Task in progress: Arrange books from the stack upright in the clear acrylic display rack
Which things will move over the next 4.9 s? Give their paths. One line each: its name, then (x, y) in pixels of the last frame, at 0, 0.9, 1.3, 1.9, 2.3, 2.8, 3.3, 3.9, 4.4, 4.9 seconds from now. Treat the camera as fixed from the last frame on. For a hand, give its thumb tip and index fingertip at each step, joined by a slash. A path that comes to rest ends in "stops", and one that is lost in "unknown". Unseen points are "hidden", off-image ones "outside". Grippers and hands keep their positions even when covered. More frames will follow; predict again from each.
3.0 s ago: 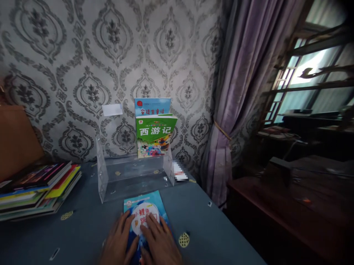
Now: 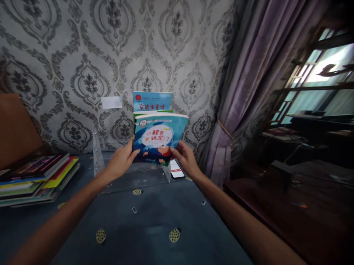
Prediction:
blue picture book with carp cover: (158, 141) (156, 123) (156, 126) (152, 133) stops
left hand: (139, 149)/(136, 138) (139, 132)/(137, 124) (139, 135)/(138, 128) (138, 141)/(132, 139) (139, 137)/(131, 134) (137, 135)/(133, 135) (138, 136)/(134, 136) (138, 136)/(136, 137) (130, 138)/(132, 138) (131, 146)/(135, 137)
right hand: (169, 148)/(169, 148) (167, 127)/(166, 125) (166, 131)/(167, 131) (166, 137)/(166, 132) (167, 135)/(167, 127) (168, 135)/(166, 128) (167, 135)/(166, 127) (167, 134)/(163, 128) (167, 141)/(166, 133) (166, 145)/(165, 138)

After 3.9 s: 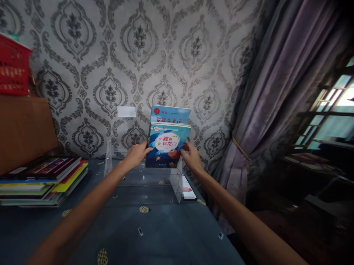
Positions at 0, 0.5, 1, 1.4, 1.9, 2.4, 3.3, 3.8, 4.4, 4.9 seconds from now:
left hand: (151, 148)/(148, 149) (143, 150)/(145, 149) (143, 158)/(147, 148) (145, 158)/(147, 148) (144, 158)/(147, 147) (117, 182)/(124, 171) (55, 182)/(51, 170) (46, 184)/(52, 174) (49, 182)/(55, 175) (42, 181)/(47, 175)
right hand: (181, 150)/(177, 142) (180, 157)/(179, 147) (179, 161)/(178, 153) (177, 155)/(178, 147) (176, 156)/(178, 147) (176, 182)/(177, 171) (134, 233)/(127, 232) (135, 236)/(127, 237) (167, 146)/(161, 138) (123, 230)/(110, 236)

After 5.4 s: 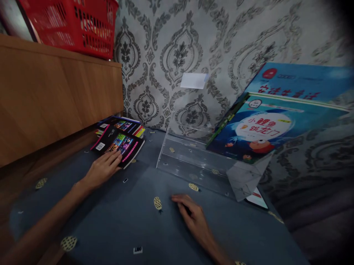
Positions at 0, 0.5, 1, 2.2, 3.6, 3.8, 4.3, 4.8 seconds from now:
black and magenta book with purple burst cover: (118, 146) (126, 186) (155, 208) (156, 227) (166, 217) (168, 216) (175, 218) (171, 217)
left hand: (121, 166)/(122, 158) (137, 203)/(136, 195) (150, 206)/(153, 200) (163, 204)/(179, 203) (180, 228)/(174, 208) (182, 224)/(176, 210) (185, 218)/(178, 208) (181, 222)/(177, 206)
right hand: (177, 201)/(170, 202) (177, 203)/(169, 201) (173, 208)/(167, 200) outside (195, 201)/(185, 193) (203, 200)/(191, 192) (205, 200)/(192, 195) (197, 208)/(189, 213)

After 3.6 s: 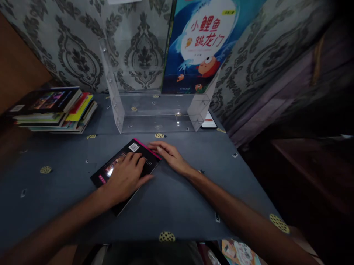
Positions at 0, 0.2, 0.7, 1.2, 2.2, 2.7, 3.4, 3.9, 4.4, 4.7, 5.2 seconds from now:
black and magenta book with purple burst cover: (126, 174) (125, 173) (127, 173) (126, 173) (124, 159) (125, 159) (125, 157) (125, 158) (123, 158) (123, 156) (133, 141)
left hand: (150, 173)/(143, 161) (152, 169)/(146, 162) (152, 164)/(147, 159) (151, 168)/(146, 157) (120, 163)/(119, 153) (134, 188)/(137, 170) (131, 181)/(136, 175) (116, 158)/(112, 146) (118, 155)/(115, 148) (117, 152)/(113, 143) (118, 148)/(120, 140)
right hand: (156, 147)/(149, 144) (162, 143)/(154, 141) (164, 143)/(155, 143) (160, 152)/(156, 158) (144, 147)/(140, 140) (145, 161)/(136, 157) (142, 169)/(134, 170) (141, 166)/(136, 166) (141, 167)/(137, 167) (144, 160)/(146, 144) (158, 149)/(153, 146)

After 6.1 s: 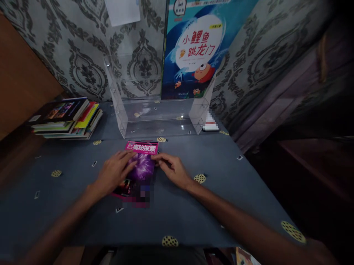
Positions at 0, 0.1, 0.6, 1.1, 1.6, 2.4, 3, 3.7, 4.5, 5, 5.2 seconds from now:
black and magenta book with purple burst cover: (137, 171) (132, 175) (123, 176) (124, 176) (124, 177) (132, 164) (130, 162) (131, 163) (139, 166) (151, 157) (155, 159)
left hand: (135, 162)/(139, 154) (148, 170)/(146, 155) (146, 175)/(148, 161) (146, 171)/(149, 162) (146, 173)/(148, 163) (120, 171)/(121, 162) (139, 189)/(139, 175) (123, 165)/(121, 153) (121, 159)/(128, 154) (128, 162)/(131, 161) (133, 159)/(132, 159)
right hand: (158, 161)/(149, 160) (155, 165)/(146, 164) (160, 157)/(154, 155) (162, 158)/(154, 152) (157, 162)/(149, 159) (147, 152)/(140, 149) (152, 163)/(145, 160) (138, 199)/(136, 169) (153, 160)/(154, 146) (181, 153)/(163, 153) (176, 166)/(163, 158)

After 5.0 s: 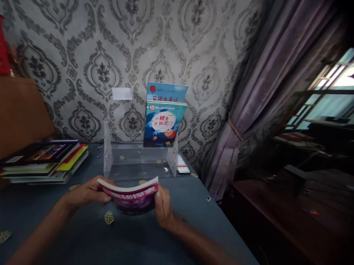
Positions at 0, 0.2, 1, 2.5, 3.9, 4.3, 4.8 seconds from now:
black and magenta book with purple burst cover: (132, 197) (135, 201) (149, 150) (165, 144) stops
left hand: (111, 203)/(114, 203) (115, 201)/(114, 201) (132, 148)/(132, 147) (152, 141)/(155, 137) (149, 144)/(149, 144) stops
right hand: (155, 192)/(143, 195) (153, 208)/(142, 201) (167, 150)/(164, 151) (177, 141)/(174, 137) (178, 139)/(175, 137) stops

